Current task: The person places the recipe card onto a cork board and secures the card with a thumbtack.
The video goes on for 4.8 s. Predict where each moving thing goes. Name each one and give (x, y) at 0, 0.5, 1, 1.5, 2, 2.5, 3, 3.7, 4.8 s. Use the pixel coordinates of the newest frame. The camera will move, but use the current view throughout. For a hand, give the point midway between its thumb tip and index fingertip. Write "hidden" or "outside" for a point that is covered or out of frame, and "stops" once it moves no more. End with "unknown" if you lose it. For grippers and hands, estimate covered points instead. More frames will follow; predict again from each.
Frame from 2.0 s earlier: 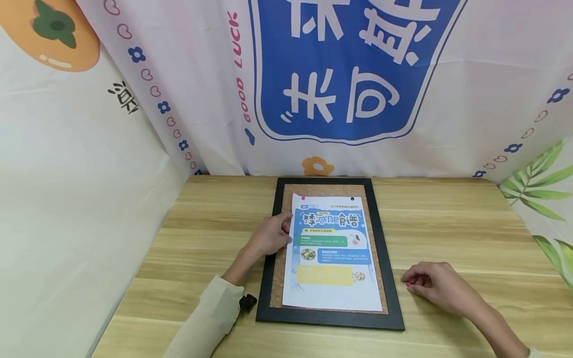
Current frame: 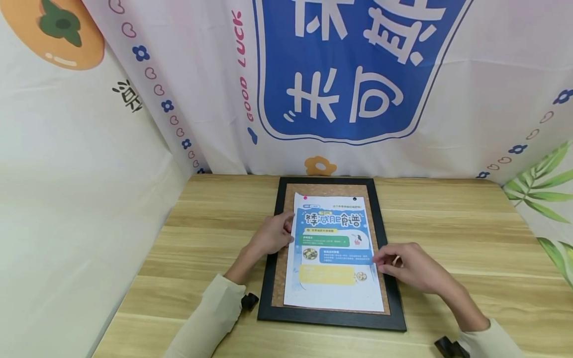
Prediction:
pink thumbtack: (379, 265) (366, 266) (351, 271) (342, 276) (330, 280) (318, 283) (309, 288) hidden hidden
right hand: (366, 265) (355, 266) (340, 271) (331, 276) (320, 280) (308, 284) (297, 289) (286, 292) (286, 292)

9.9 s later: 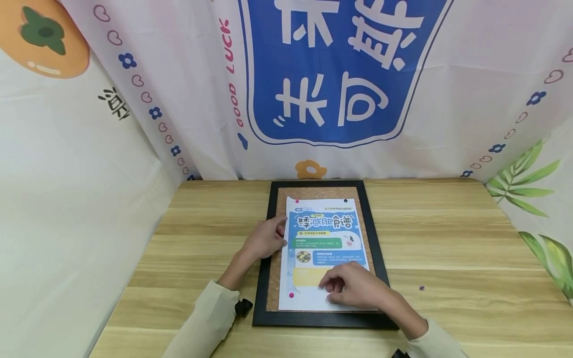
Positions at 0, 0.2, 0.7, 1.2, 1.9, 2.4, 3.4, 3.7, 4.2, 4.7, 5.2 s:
right hand: (315, 294) (321, 294) (333, 294) (344, 296) (365, 291) (382, 285) (406, 288) (408, 284) (409, 285) (407, 286) (403, 285)

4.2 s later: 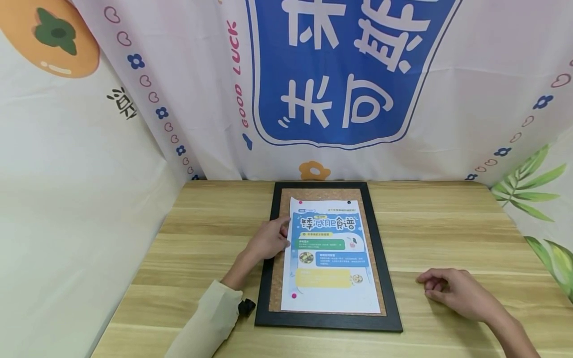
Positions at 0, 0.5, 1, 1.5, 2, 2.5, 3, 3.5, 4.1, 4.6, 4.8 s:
purple thumbtack: (426, 289) (426, 287) (421, 286) (407, 282) (394, 279) (384, 279) (377, 284) (372, 290) hidden hidden hidden
right hand: (412, 288) (410, 289) (406, 288) (392, 284) (379, 280) (369, 280) (361, 284) (356, 291) (352, 300) stops

